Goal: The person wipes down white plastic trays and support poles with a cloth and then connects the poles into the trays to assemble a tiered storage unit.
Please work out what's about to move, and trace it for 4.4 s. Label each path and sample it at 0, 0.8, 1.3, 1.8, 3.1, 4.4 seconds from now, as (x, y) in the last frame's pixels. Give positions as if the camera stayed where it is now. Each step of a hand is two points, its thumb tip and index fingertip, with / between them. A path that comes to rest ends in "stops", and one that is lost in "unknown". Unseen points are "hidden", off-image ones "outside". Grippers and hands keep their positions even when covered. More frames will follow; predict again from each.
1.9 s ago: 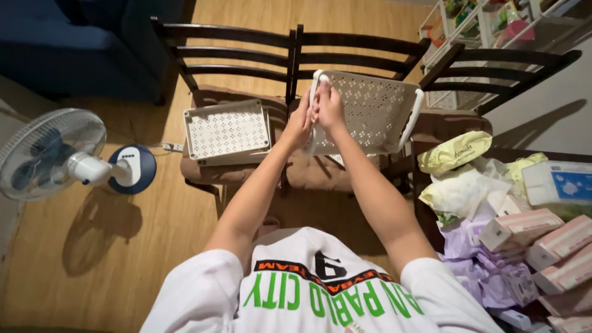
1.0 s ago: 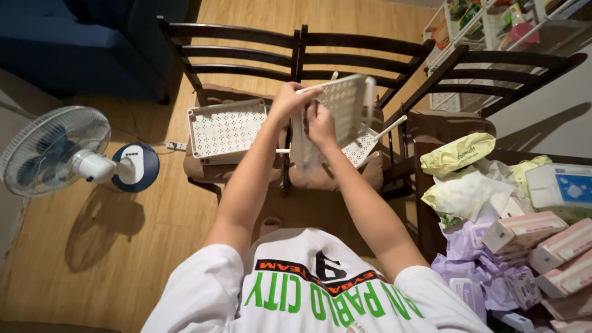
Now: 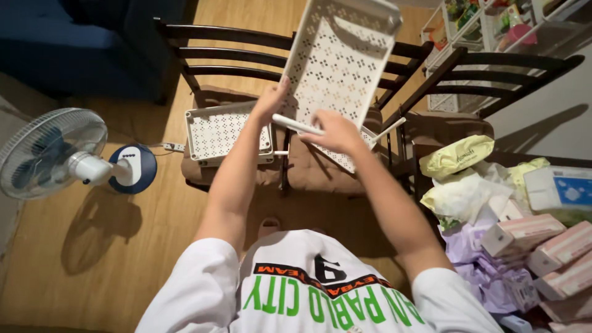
white perforated plastic tray: (339, 63) (373, 80) (377, 88) (360, 62) (311, 107) (323, 121)
white curved plastic handle: (310, 130) (306, 84) (306, 93) (289, 91) (339, 152) (259, 89)
white curved plastic handle: (370, 6) (442, 70) (446, 77) (445, 35) (291, 57) (305, 62)
left hand: (288, 77)/(293, 95) (310, 95)/(308, 90) (310, 105)/(308, 109) (297, 95)/(297, 93) (361, 144)/(350, 144) (291, 90)/(254, 89)
right hand: (303, 136)/(316, 126) (307, 96)/(312, 112) (305, 104)/(310, 118) (351, 106)/(357, 101) (355, 119)/(352, 120) (373, 139)/(365, 140)

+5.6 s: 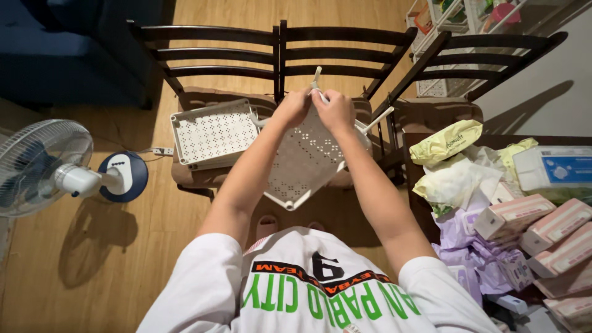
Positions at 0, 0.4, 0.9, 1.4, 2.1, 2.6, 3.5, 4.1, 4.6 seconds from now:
white perforated plastic tray: (305, 159) (305, 160) (330, 129) (341, 137) (342, 142) (364, 123) (329, 139) (338, 134) (338, 134)
white curved plastic handle: (268, 121) (270, 120) (277, 136) (285, 85) (288, 114) (281, 92) (297, 126) (298, 130) (297, 140)
white curved plastic handle: (339, 113) (335, 116) (328, 69) (317, 95) (333, 91) (287, 85) (304, 126) (323, 121) (323, 143)
left hand: (311, 99)/(315, 92) (310, 98)/(314, 92) (288, 88)/(293, 74) (296, 90)/(297, 91) (339, 100)/(331, 94) (298, 74)/(294, 75) (295, 97)/(295, 100) (295, 99)/(303, 109) (301, 115)/(302, 123)
right hand: (314, 91)/(323, 104) (304, 96)/(313, 103) (374, 96)/(373, 87) (358, 85)/(361, 90) (343, 86)/(351, 92) (409, 93)/(412, 99) (349, 120)/(350, 116) (342, 132)/(344, 129) (346, 130)/(347, 128)

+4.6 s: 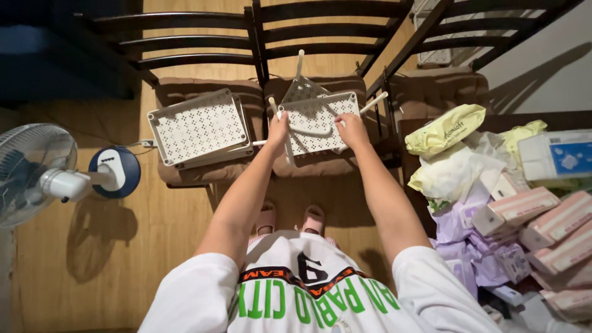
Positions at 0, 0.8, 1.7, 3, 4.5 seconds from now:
white curved plastic handle: (286, 139) (426, 137) (427, 146) (309, 118) (290, 103)
white wipe cloth: (453, 173) (453, 173) (518, 181) (308, 144) (309, 148)
left hand: (287, 113)/(289, 120) (406, 129)/(413, 130) (416, 120)/(419, 129) (292, 89)/(298, 81) (272, 85)/(279, 77)
right hand: (336, 125)/(336, 122) (445, 184)/(458, 181) (577, 182)/(564, 175) (302, 113)/(294, 120) (314, 129)/(301, 132)

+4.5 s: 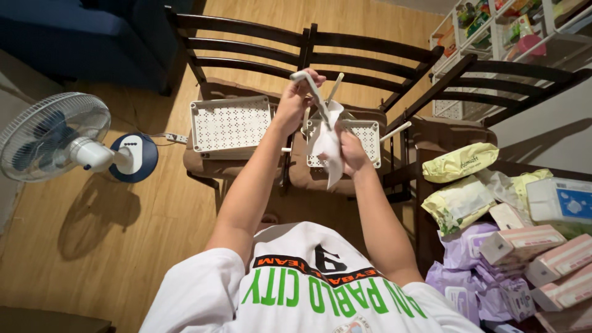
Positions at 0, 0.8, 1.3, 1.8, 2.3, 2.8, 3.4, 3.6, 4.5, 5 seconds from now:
white curved plastic handle: (318, 100) (309, 91) (314, 96) (310, 97) (309, 92) (315, 86) (323, 109) (322, 111) (322, 109) (310, 114)
white wipe cloth: (327, 143) (321, 133) (325, 137) (327, 135) (324, 134) (311, 93) (325, 106) (333, 103) (329, 111) (315, 92)
left hand: (307, 81)/(315, 75) (309, 89)/(316, 87) (296, 87)/(303, 86) (289, 87)/(295, 84) (299, 83)/(315, 83) (312, 103)/(317, 108) (324, 112)/(325, 117) (325, 115)/(326, 116) (320, 116)/(316, 123) (312, 110)/(313, 112)
right hand: (336, 126)/(323, 127) (325, 120)/(328, 109) (340, 121)/(325, 123) (343, 120)/(334, 118) (328, 118)/(323, 116) (324, 97)/(319, 97) (334, 89)/(338, 103) (350, 77)/(349, 97) (339, 80)/(339, 97) (312, 92)/(306, 98)

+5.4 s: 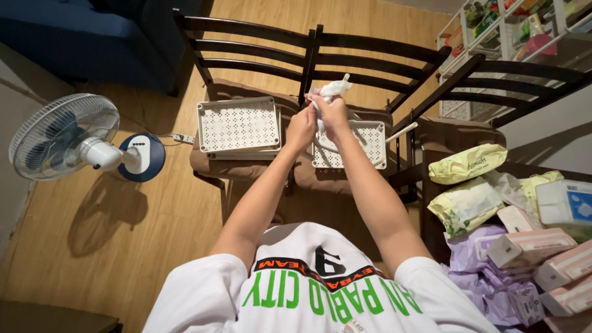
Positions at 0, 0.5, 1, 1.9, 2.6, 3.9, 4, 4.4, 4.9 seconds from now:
white curved plastic handle: (317, 118) (306, 96) (322, 101) (317, 103) (327, 128) (317, 97) (309, 97) (313, 96) (309, 88)
white wipe cloth: (331, 93) (344, 95) (344, 87) (324, 123) (313, 142) (326, 127) (325, 127) (324, 133) (328, 125)
left hand: (313, 105)/(318, 115) (301, 89)/(310, 109) (314, 93)/(323, 113) (308, 81)/(317, 75) (303, 82)/(320, 98) (313, 85)/(319, 79) (301, 81)/(305, 75) (305, 85)/(306, 77) (298, 79)/(297, 70)
right hand: (315, 94)/(315, 91) (351, 86)/(335, 89) (335, 86)/(331, 96) (315, 128)/(319, 122) (321, 124)/(313, 123) (328, 120)/(318, 120) (339, 121)/(318, 115) (352, 120)/(321, 119) (332, 136)/(332, 122)

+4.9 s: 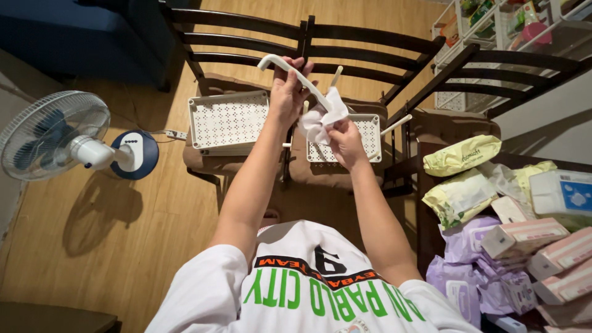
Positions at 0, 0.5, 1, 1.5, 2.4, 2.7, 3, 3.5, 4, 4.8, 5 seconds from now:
white curved plastic handle: (304, 80) (318, 88) (318, 92) (313, 91) (298, 80) (317, 86) (327, 91) (324, 84) (340, 81) (291, 107) (288, 102)
white wipe cloth: (324, 117) (332, 132) (330, 132) (328, 134) (350, 104) (327, 120) (327, 123) (317, 103) (332, 96) (309, 116) (309, 110)
left hand: (293, 70)/(292, 61) (312, 79)/(313, 72) (311, 83)/(308, 78) (305, 80)/(306, 75) (284, 66)/(287, 59) (321, 80)/(324, 73) (328, 92)/(331, 88) (308, 83)/(316, 82) (313, 104)/(319, 107) (279, 97)/(272, 94) (276, 95)/(266, 94)
right hand: (328, 128)/(328, 114) (332, 123)/(327, 125) (334, 128)/(330, 133) (337, 124)/(331, 136) (365, 105)/(350, 107) (337, 107)/(323, 111) (333, 101)/(323, 102) (328, 87)/(322, 85) (346, 82)/(343, 81) (320, 97)/(324, 110) (320, 99)/(328, 91)

